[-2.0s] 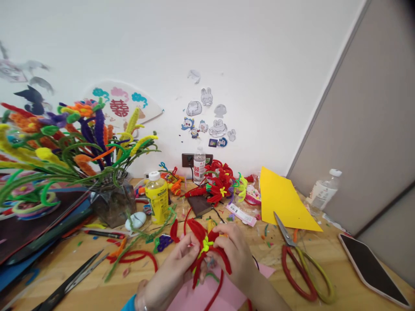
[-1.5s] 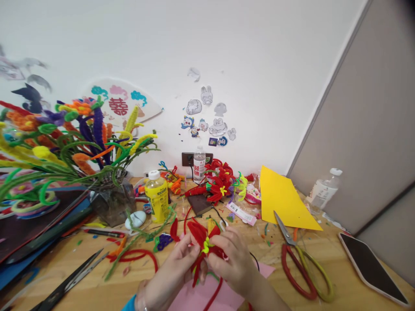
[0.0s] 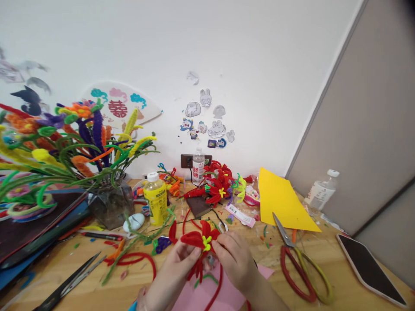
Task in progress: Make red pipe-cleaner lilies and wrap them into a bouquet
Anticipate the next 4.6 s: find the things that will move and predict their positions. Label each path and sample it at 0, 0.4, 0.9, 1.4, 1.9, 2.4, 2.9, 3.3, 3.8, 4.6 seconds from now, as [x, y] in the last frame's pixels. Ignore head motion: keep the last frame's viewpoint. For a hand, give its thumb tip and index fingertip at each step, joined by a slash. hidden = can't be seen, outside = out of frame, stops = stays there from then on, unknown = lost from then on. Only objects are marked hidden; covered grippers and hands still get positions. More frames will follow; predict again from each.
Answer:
red pipe-cleaner lily with yellow center: [206, 243] [208, 243] [207, 251] [205, 249] [204, 251] [202, 252] [199, 247] [200, 248] [204, 261] [199, 260]
left hand: [201, 249]/[202, 247] [205, 251]/[204, 247] [208, 258]/[204, 261] [208, 263]/[196, 252] [201, 255]/[195, 254] [197, 257]/[191, 254] [196, 253]/[188, 251] [197, 252]/[190, 251] [195, 266]/[197, 259] unknown
right hand: [218, 247]/[210, 246] [219, 246]/[212, 241] [220, 254]/[213, 251] [218, 255]/[213, 252] [215, 255]/[212, 257] [219, 247]/[215, 246] [215, 251]/[213, 253] [215, 250]/[212, 250] [225, 227]/[216, 228] [222, 239]/[215, 240]

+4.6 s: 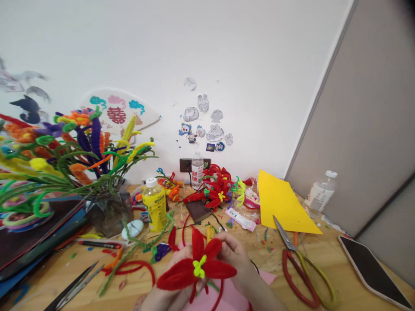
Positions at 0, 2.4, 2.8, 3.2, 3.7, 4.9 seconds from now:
red pipe-cleaner lily with yellow center: [198, 268] [208, 270] [188, 235] [190, 236] [189, 239] [176, 227]
right hand: [222, 245]/[215, 246] [224, 231]/[218, 244] [210, 250]/[208, 267] [205, 258]/[210, 268] [204, 262]/[204, 277] [215, 243]/[213, 255]

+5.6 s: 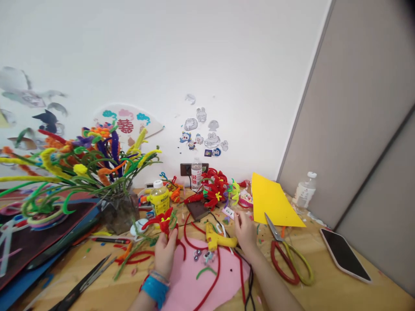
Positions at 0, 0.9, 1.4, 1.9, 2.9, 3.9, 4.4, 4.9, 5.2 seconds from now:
red pipe-cleaner lily with yellow center: [163, 222] [136, 229] [141, 229] [148, 227] [159, 225] [174, 227] [181, 223] [177, 223] [171, 226]
red pipe-cleaner petal with stem: [175, 235] [175, 235] [175, 235] [172, 234] [185, 245] [186, 243] [186, 243] stops
left hand: [177, 229]/[172, 237] [150, 229]/[151, 236] [153, 230]/[152, 238] unknown
right hand: [237, 214]/[234, 216] [278, 228]/[282, 243] [241, 235]/[247, 251] [180, 234]/[174, 234] [191, 253]/[188, 255] [193, 257]/[189, 254] [193, 256]/[191, 266] [189, 258]/[192, 264] [191, 257]/[190, 261]

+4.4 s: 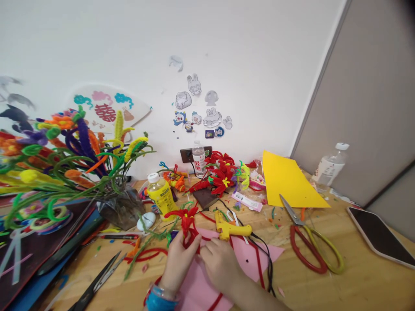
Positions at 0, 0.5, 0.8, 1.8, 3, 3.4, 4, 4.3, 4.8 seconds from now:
red pipe-cleaner lily with yellow center: [185, 218] [181, 217] [175, 221] [174, 221] [187, 224] [181, 220] [172, 216] stops
red pipe-cleaner petal with stem: [193, 238] [194, 236] [192, 235] [192, 235] [202, 241] [198, 244] [187, 238] [183, 235] [184, 234]
yellow hot glue gun: [228, 229] [228, 229] [228, 229] [228, 229] [228, 229] [228, 229] [222, 226] [224, 216] [223, 222]
left hand: [201, 233]/[190, 242] [200, 234]/[190, 241] [198, 233]/[187, 240] [197, 234]/[187, 242] [205, 242]/[192, 253] [202, 241]/[186, 249] unknown
right hand: [203, 250]/[202, 260] [198, 254]/[203, 258] [201, 252]/[200, 255] [197, 249]/[198, 256] [209, 232]/[212, 243] [212, 229]/[219, 240] [233, 231]/[223, 221] [229, 221]/[227, 214] [220, 223]/[223, 221]

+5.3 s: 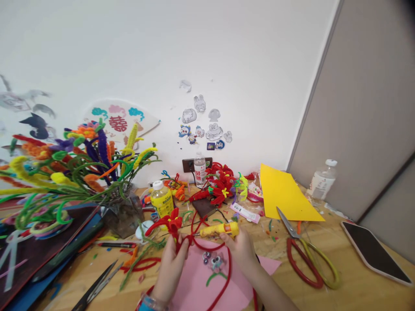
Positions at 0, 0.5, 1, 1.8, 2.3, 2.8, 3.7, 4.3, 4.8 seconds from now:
red pipe-cleaner lily with yellow center: [171, 224] [171, 223] [170, 223] [171, 227] [177, 227] [184, 226] [199, 230] [204, 233] [208, 238]
red pipe-cleaner petal with stem: [184, 241] [184, 241] [183, 241] [193, 252] [200, 259] [201, 257] [202, 260] [203, 261] hidden
yellow hot glue gun: [222, 229] [222, 229] [221, 228] [218, 236] stops
left hand: [190, 238]/[184, 243] [189, 238]/[183, 245] [189, 238]/[182, 244] [189, 248]/[184, 250] unknown
right hand: [221, 230]/[224, 231] [221, 230]/[224, 231] [220, 229]/[223, 231] [208, 247]/[208, 226] [198, 266]/[196, 256] [222, 237]/[217, 239] [221, 237]/[213, 239] [219, 239]/[211, 241] [213, 255]/[209, 248]

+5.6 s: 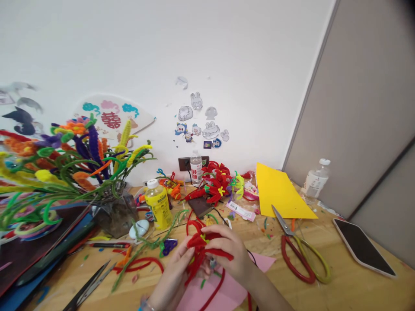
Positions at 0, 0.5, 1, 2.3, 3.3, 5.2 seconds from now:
red pipe-cleaner lily with yellow center: [201, 241] [202, 243] [201, 246] [203, 258] [201, 260] [201, 255]
left hand: [198, 246]/[200, 256] [197, 244]/[201, 245] [198, 248]/[198, 271] [201, 266]/[203, 245] [201, 266]/[202, 252] [198, 258]/[195, 260]
right hand: [209, 252]/[203, 251] [210, 250]/[202, 248] [213, 252]/[204, 242] [217, 256]/[212, 249] [212, 259]/[207, 255] [205, 256]/[198, 237]

